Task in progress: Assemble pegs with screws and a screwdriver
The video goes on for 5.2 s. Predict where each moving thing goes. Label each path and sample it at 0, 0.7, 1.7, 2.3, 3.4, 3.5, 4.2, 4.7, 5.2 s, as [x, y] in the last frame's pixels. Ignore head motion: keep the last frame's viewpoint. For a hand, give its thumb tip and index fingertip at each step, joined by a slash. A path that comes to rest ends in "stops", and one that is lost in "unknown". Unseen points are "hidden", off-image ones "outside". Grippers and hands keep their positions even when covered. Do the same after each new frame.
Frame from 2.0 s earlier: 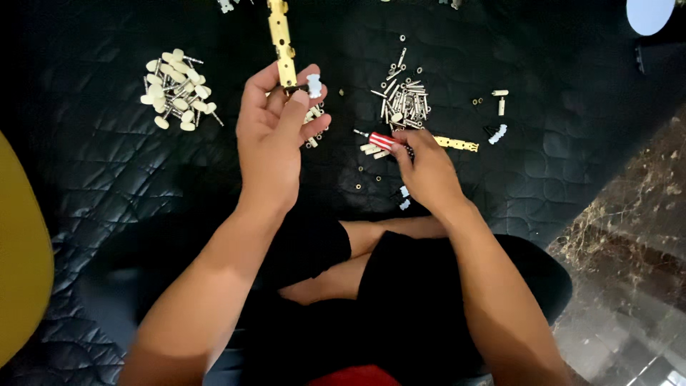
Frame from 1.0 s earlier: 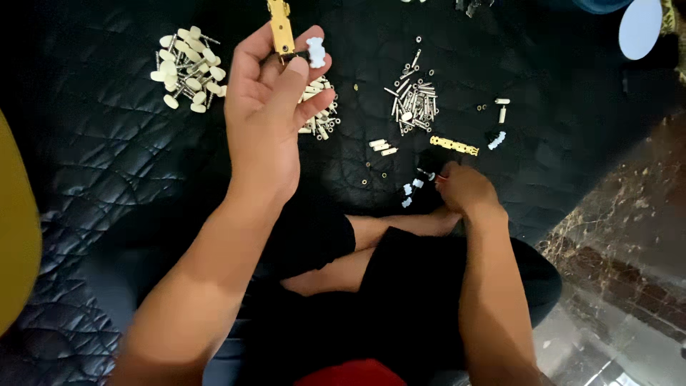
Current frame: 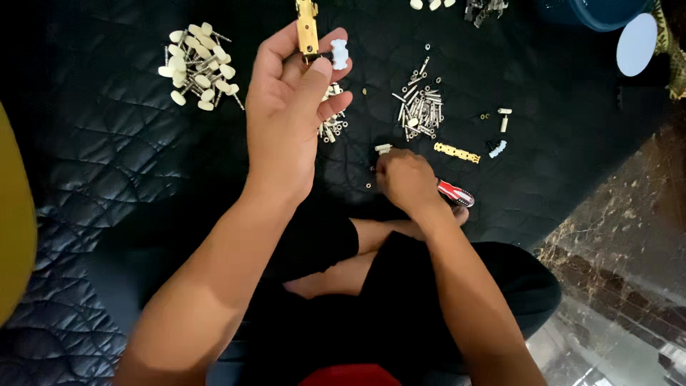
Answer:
gold tuner plate with white knob: [307, 24] outside [354, 55] [360, 52] stops
left hand: [324, 64]/[313, 28] [323, 68]/[310, 39] [356, 111]/[351, 83] [361, 107]/[355, 80] stops
right hand: [385, 174]/[386, 178] [366, 99]/[365, 95] [489, 135]/[488, 131] [510, 129]/[510, 121] [520, 133]/[510, 121] [519, 129]/[512, 121] [507, 122]/[511, 105] [494, 128]/[487, 125] [495, 131]/[491, 119]

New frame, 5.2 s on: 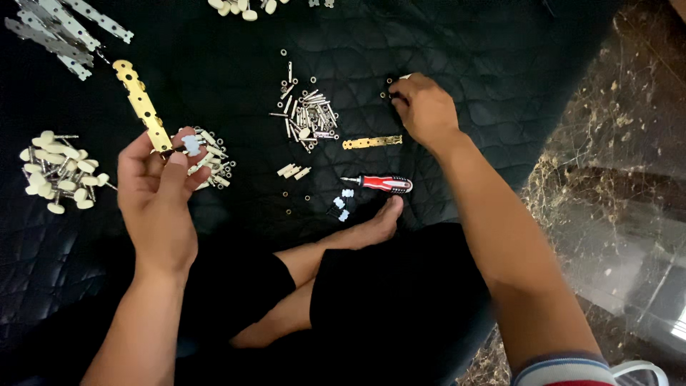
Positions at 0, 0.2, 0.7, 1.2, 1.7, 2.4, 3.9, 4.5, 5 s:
gold tuner plate with white knob: [141, 106] [142, 106] [214, 121] [265, 144] [263, 146] [267, 157] outside [157, 351] [182, 276]
cream tuner roller post: hidden hidden hidden hidden hidden [283, 180] [539, 260] outside [568, 95]
left hand: [177, 157]/[158, 135] [182, 157]/[161, 135] [229, 172]/[218, 143] [265, 191]/[263, 167] [270, 197]/[267, 171] [270, 211]/[274, 185] outside [201, 385]/[192, 353] [217, 306]/[215, 298]
right hand: [400, 101]/[392, 89] [398, 101]/[396, 97] [340, 124]/[337, 97] [271, 199]/[270, 188] [277, 194]/[267, 183] [284, 178]/[271, 176] [541, 260]/[554, 220] outside [566, 93]/[565, 63]

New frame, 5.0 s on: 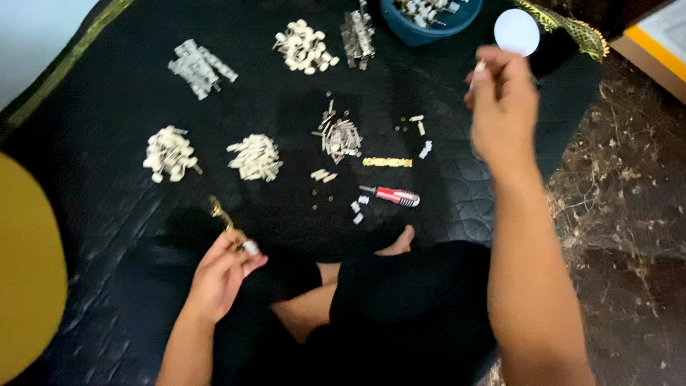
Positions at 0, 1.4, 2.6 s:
gold tuner plate with white knob: [227, 220] [230, 205] [284, 180]
cream tuner roller post: [478, 71] [433, 128] [396, 105]
left hand: [245, 252]/[246, 244] [244, 235]/[241, 230] [288, 210]/[291, 203]
right hand: [481, 73]/[478, 57] [439, 127]/[438, 125] [305, 200]/[306, 196]

